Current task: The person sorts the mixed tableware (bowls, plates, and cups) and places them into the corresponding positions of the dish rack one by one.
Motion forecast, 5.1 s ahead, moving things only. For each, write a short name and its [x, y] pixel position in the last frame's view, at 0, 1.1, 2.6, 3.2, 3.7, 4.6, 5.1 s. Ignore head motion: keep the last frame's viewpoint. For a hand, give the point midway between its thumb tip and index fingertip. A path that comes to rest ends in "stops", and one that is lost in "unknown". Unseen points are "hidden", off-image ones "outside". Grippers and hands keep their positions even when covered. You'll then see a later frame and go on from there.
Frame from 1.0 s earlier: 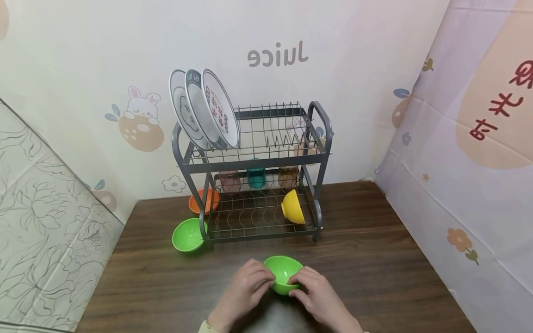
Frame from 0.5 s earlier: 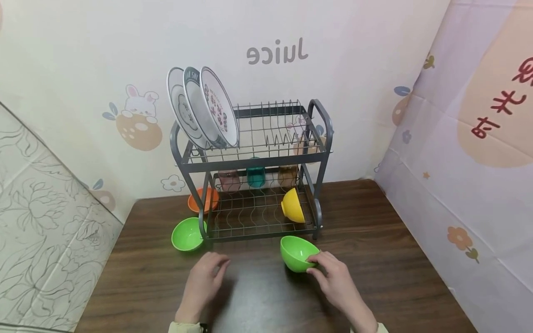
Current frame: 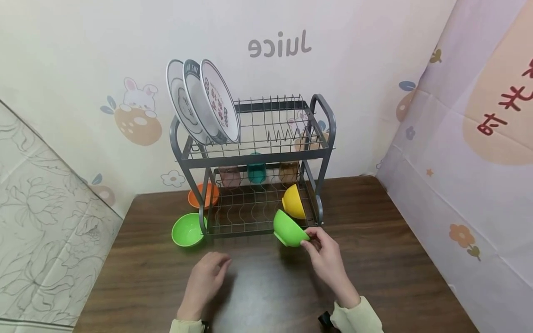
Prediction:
green plastic bowl: [289, 229] [282, 203] stops
green plastic bowl: [188, 230] [188, 230] [188, 230] [189, 230] [181, 239] [178, 256] [205, 263]
left hand: [237, 263] [274, 275] [198, 247] [202, 249] [197, 253] [194, 270] [218, 277]
right hand: [311, 240] [298, 214] [330, 243] [358, 252] [363, 253] [352, 252] [326, 256]

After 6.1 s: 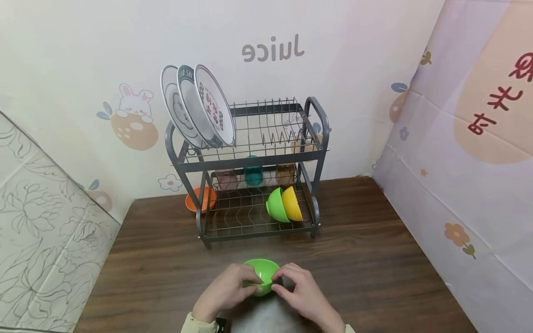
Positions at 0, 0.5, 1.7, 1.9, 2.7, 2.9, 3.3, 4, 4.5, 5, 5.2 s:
green plastic bowl: [261, 276] [265, 281] [263, 227] [261, 216] [262, 208] stops
left hand: [270, 291] [273, 294] [250, 272] [250, 272] [251, 275] [252, 276] [255, 278] [254, 279] [235, 270] [201, 245] [199, 232]
right hand: [279, 286] [278, 297] [284, 240] [280, 229] [279, 218] [280, 216] [279, 217] [287, 222] [305, 234] [346, 244] [352, 250]

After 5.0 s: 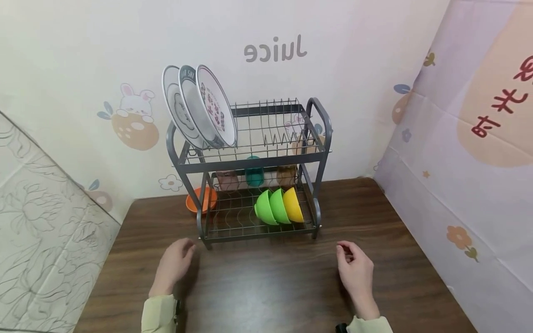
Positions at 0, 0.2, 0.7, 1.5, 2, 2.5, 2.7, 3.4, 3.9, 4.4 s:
orange plastic bowl: [202, 200] [202, 200] [202, 200] [188, 216] [178, 234] [176, 255] [176, 258] [200, 269] [235, 279] [270, 281]
left hand: [202, 246] [200, 233] [205, 221] [204, 229] [200, 244] [196, 270] [196, 275] [212, 287] [243, 296] [274, 301]
right hand: [347, 246] [353, 252] [355, 255] [326, 264] [306, 269] [305, 270] [309, 267] [331, 261] [323, 265] [305, 274]

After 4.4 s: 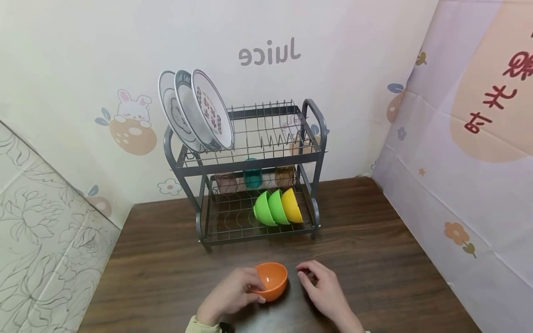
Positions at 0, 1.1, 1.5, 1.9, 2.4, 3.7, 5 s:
orange plastic bowl: [269, 281] [270, 283] [270, 277] [267, 261] [261, 245] [254, 216] hidden
left hand: [274, 301] [274, 289] [262, 267] [249, 266] [250, 269] [250, 271] unknown
right hand: [305, 273] [288, 292] [292, 288] [291, 271] [285, 254] [273, 228] unknown

